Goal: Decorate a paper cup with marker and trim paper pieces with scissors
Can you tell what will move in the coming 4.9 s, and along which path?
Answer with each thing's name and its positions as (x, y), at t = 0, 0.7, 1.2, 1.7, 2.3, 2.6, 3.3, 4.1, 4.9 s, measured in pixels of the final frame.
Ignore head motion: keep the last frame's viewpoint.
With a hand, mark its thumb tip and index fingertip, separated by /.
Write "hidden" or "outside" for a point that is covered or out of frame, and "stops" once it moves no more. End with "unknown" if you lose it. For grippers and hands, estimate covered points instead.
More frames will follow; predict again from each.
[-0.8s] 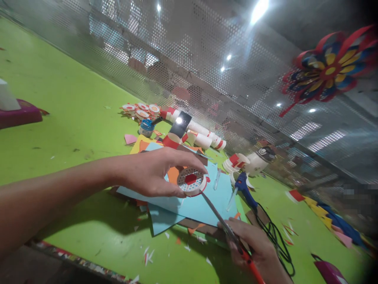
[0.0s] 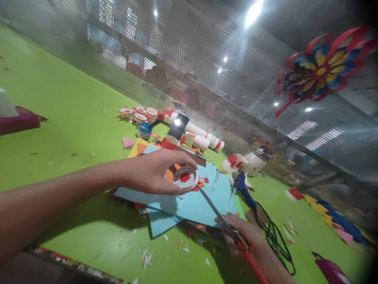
cut-down red and white paper cup: (186, 178) (190, 172) (190, 174) (190, 176) (190, 177) (192, 177) (191, 174) (194, 181) (193, 186)
large red-handled scissors: (230, 230) (225, 229) (222, 226) (224, 229) (223, 228) (224, 229) (225, 227) (227, 238) (228, 242)
left hand: (186, 189)/(196, 175) (192, 185)/(202, 163) (193, 189)/(199, 167) (194, 190)/(199, 166) (195, 190)/(199, 167) (195, 191)/(201, 167) (195, 187)/(199, 163) (196, 183)/(207, 183) (198, 179)/(207, 191)
right hand: (229, 241)/(217, 228) (225, 240)/(210, 222) (224, 237)/(210, 220) (222, 236)/(212, 223) (223, 236)/(212, 223) (223, 237)/(211, 223) (228, 239)/(214, 226) (227, 254)/(212, 242) (229, 261)/(212, 240)

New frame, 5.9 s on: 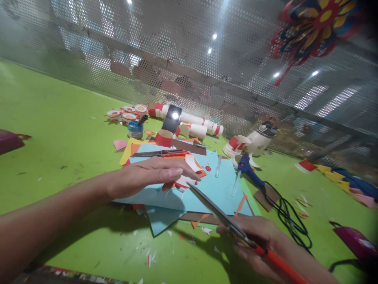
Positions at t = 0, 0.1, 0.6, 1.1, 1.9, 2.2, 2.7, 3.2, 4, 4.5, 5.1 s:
cut-down red and white paper cup: (184, 182) (183, 182) (183, 185) (183, 185) (184, 171) (186, 171) (188, 169) (187, 169) (186, 170) (182, 168) (185, 165)
large red-handled scissors: (236, 230) (236, 230) (236, 231) (237, 227) (238, 221) (238, 221) (237, 223) (237, 222) (237, 224) (236, 221) (238, 217)
left hand: (185, 173)/(198, 183) (186, 173)/(199, 184) (186, 175)/(200, 185) (185, 176)/(199, 185) (185, 168)/(197, 162) (188, 174)/(197, 162) (191, 177)/(195, 163) (192, 178)/(194, 162) (191, 179)/(193, 162) (188, 175)/(187, 161) (190, 178)/(189, 157)
right hand: (243, 252)/(216, 236) (241, 251)/(215, 236) (234, 252)/(216, 236) unknown

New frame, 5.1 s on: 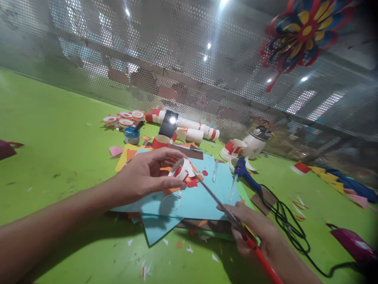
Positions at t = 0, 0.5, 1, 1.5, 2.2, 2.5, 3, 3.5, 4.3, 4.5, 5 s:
cut-down red and white paper cup: (181, 171) (181, 172) (179, 174) (172, 172) (171, 172) (172, 173) (174, 175) (177, 179) stops
large red-handled scissors: (236, 222) (232, 221) (230, 221) (223, 217) (221, 219) (221, 219) (222, 218) (222, 222) (224, 221) (224, 221) (238, 214)
left hand: (185, 184)/(185, 163) (185, 190)/(187, 159) (185, 188)/(186, 161) (176, 181)/(179, 161) (177, 181)/(177, 164) (176, 183)/(177, 166) (174, 182)/(183, 162) (178, 184)/(188, 162) (181, 189)/(185, 157) (179, 189)/(184, 158) (177, 190)/(186, 163)
right hand: (239, 237)/(218, 216) (237, 234)/(218, 210) (233, 226)/(220, 206) (232, 229)/(217, 206) (236, 234)/(217, 208) (237, 235)/(216, 208) (241, 235)/(220, 207) (237, 235)/(215, 214) (231, 231)/(219, 211) (228, 230)/(218, 211) (240, 221)/(227, 204)

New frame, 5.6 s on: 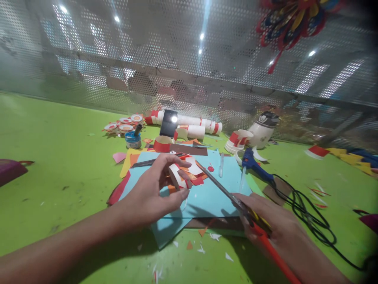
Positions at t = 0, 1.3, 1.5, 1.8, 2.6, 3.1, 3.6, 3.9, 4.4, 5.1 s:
cut-down red and white paper cup: (178, 177) (181, 206) (180, 206) (178, 210) (180, 212) (180, 210) (179, 211) (180, 212) (180, 211) (183, 205)
large red-handled scissors: (243, 210) (243, 209) (245, 212) (245, 213) (244, 215) (243, 215) (243, 211) (243, 212) (243, 213) (252, 194)
left hand: (187, 190)/(186, 169) (175, 181)/(204, 203) (174, 182)/(201, 208) (175, 184)/(199, 216) (176, 191)/(204, 213) (174, 189)/(207, 212) (175, 188)/(204, 213) (175, 190)/(204, 215) (174, 182)/(202, 213) (177, 198)/(199, 193)
right hand: (246, 218)/(229, 203) (252, 216)/(233, 197) (250, 217)/(232, 199) (253, 216)/(231, 199) (255, 213)/(233, 199) (255, 215)/(234, 202) (259, 212)/(234, 196) (261, 215)/(234, 197) (257, 211)/(236, 197) (255, 203)/(244, 184)

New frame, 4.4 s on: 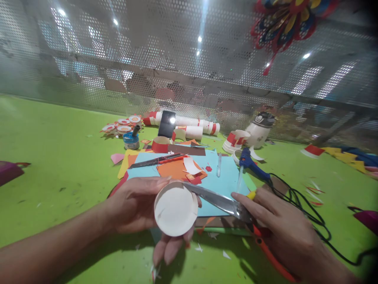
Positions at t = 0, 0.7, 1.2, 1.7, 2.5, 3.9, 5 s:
cut-down red and white paper cup: (176, 208) (180, 203) (180, 180) (177, 179) (173, 166) (173, 176) (174, 176)
large red-handled scissors: (240, 211) (248, 193) (245, 195) (239, 199) (242, 191) (227, 214) (226, 215)
left hand: (170, 181)/(198, 211) (173, 196)/(196, 192) (184, 192)/(189, 166) (186, 187)/(187, 171) (179, 174)/(179, 152) (176, 185)/(181, 154) (178, 183)/(179, 151)
right hand: (254, 209)/(233, 195) (251, 202)/(241, 183) (247, 205)/(235, 187) (248, 209)/(231, 190) (249, 205)/(237, 185) (248, 224)/(223, 202) (239, 227)/(222, 205)

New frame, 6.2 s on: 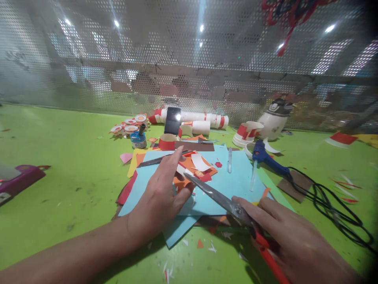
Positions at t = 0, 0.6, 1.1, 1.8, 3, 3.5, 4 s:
large red-handled scissors: (241, 215) (240, 215) (244, 207) (251, 197) (253, 195) (247, 196) (247, 197)
left hand: (184, 180)/(186, 147) (183, 180)/(186, 150) (190, 187)/(193, 162) (194, 185)/(189, 168) (196, 181)/(193, 154) (196, 180)/(187, 154) (192, 186)/(194, 160)

